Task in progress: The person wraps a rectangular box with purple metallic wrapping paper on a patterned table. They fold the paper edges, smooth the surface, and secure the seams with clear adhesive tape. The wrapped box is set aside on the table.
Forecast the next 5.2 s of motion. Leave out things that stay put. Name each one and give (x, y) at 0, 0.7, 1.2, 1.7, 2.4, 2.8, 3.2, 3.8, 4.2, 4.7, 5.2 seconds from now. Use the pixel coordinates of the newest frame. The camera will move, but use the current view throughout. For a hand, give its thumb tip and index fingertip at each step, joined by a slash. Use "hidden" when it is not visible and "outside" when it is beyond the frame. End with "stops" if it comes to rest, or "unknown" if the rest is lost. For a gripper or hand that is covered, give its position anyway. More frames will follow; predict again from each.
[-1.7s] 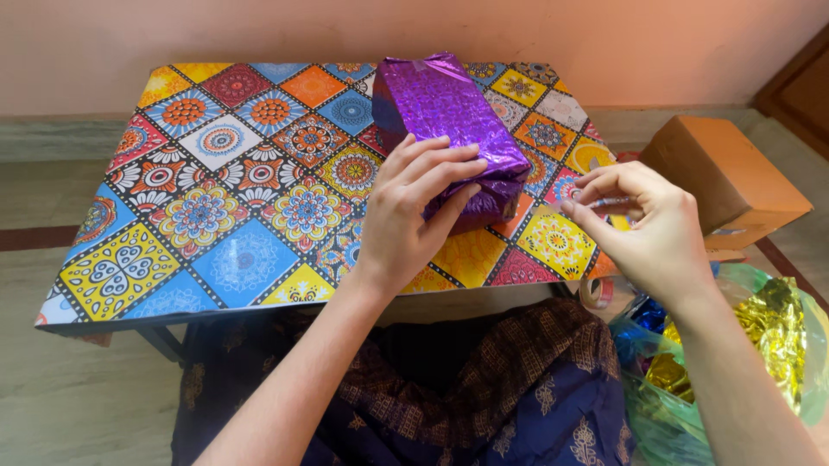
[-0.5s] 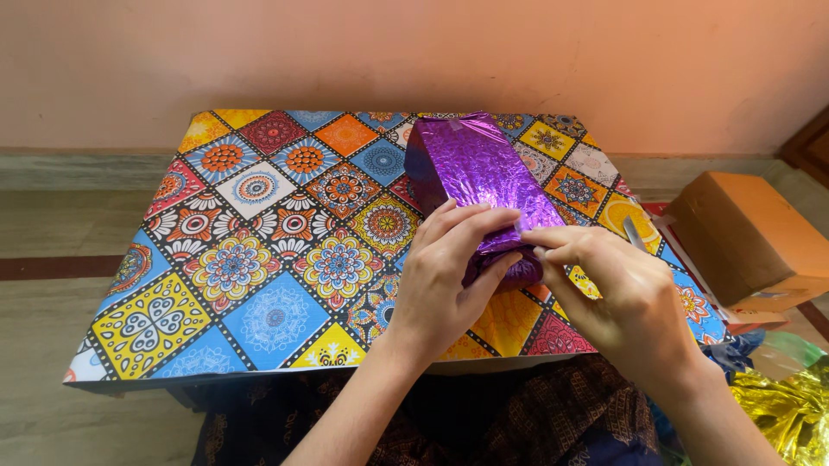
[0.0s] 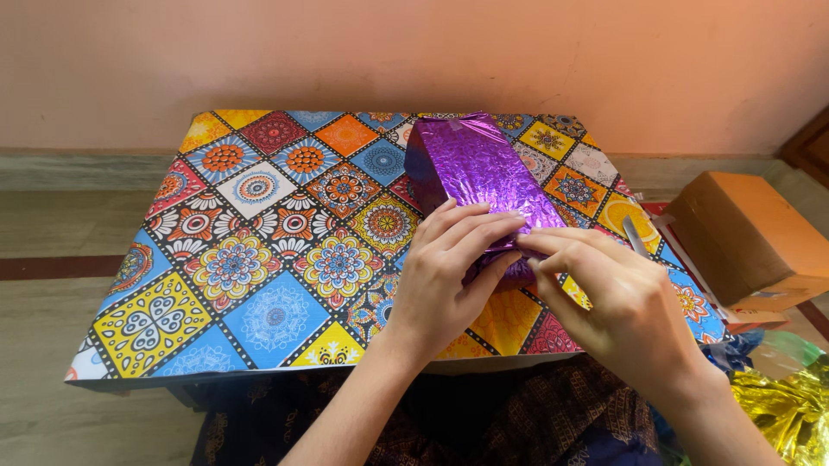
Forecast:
box wrapped in purple metallic paper: (474, 184) (492, 191) (497, 192) (496, 194) (497, 192) (491, 191) (494, 192) (505, 197) (504, 199) (495, 203) (487, 206)
piece of clear adhesive tape: (523, 246) (529, 268) (524, 263) (525, 257) hidden hidden hidden hidden hidden hidden hidden
left hand: (513, 257)/(517, 220) (514, 260)/(521, 235) (516, 260)/(526, 234) (517, 260)/(523, 238) (514, 255)/(523, 229) (513, 254)/(523, 229) (514, 256)/(523, 230) (522, 265)/(515, 230) (515, 288)/(510, 212) (503, 301)/(495, 199) (439, 221)/(432, 202)
right hand: (537, 276)/(544, 264) (539, 300)/(540, 283) (533, 305)/(529, 277) (535, 312)/(526, 277) (541, 270)/(567, 223) (511, 265)/(521, 211) (518, 281)/(522, 213) (527, 251)/(525, 218) (522, 269)/(525, 216) (538, 233)/(522, 215) (544, 224)/(530, 213)

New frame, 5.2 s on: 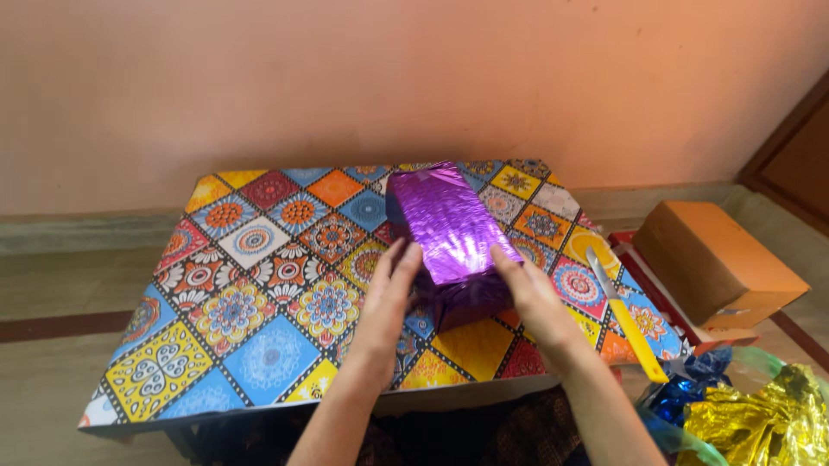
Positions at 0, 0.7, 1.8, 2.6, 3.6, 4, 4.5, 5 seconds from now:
box wrapped in purple metallic paper: (451, 241) (407, 238) (372, 257) (388, 255) (372, 248) stops
crumpled gold foil wrapping paper: (759, 419) (759, 419) (759, 419) (759, 419) (759, 419) (759, 419) outside (762, 441)
left hand: (408, 258)/(405, 241) (362, 261)/(362, 241) (299, 187)/(319, 174) (324, 214)/(361, 212) (549, 279)/(523, 215) (711, 329)/(694, 263) (816, 431)/outside (744, 444)/(742, 409)
right hand: (503, 253)/(497, 243) (440, 282)/(488, 205) (456, 190)/(429, 181) (438, 195)/(405, 196) (583, 299)/(606, 240) (753, 367)/(763, 309) outside outside/(769, 432)

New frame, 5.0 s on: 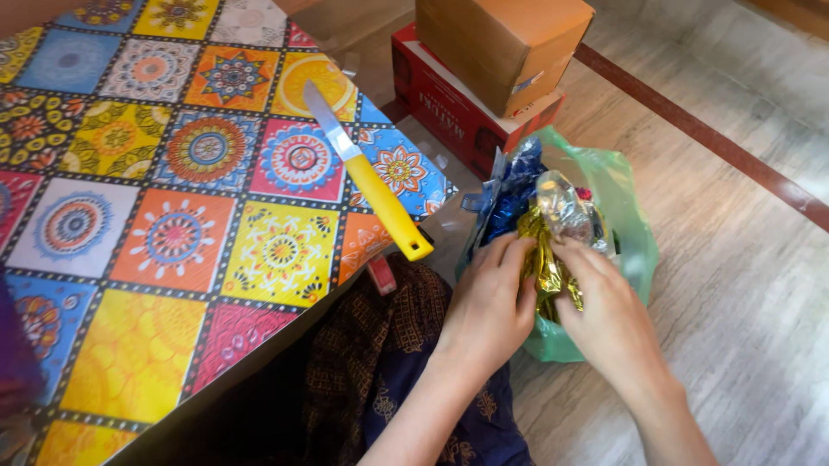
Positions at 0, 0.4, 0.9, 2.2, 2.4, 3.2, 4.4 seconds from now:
box wrapped in purple metallic paper: (13, 356) (13, 356) (13, 356) (13, 356) (13, 356) outside outside
crumpled gold foil wrapping paper: (547, 265) (563, 250) (564, 297) (564, 297) (564, 297) (564, 297) hidden
light blue ribbon bow: (486, 194) (486, 194) (486, 194) (588, 177) (471, 188) (4, 264) outside
left hand: (530, 278)/(525, 238) (546, 273)/(516, 227) (535, 289)/(541, 246) (546, 322)/(529, 276) (469, 367)/(449, 352) unknown
right hand: (561, 293)/(557, 244) (548, 301)/(545, 281) (585, 222)/(571, 200) (644, 162)/(642, 129) (547, 168)/(527, 136) (34, 274)/(30, 222) outside/(5, 195)

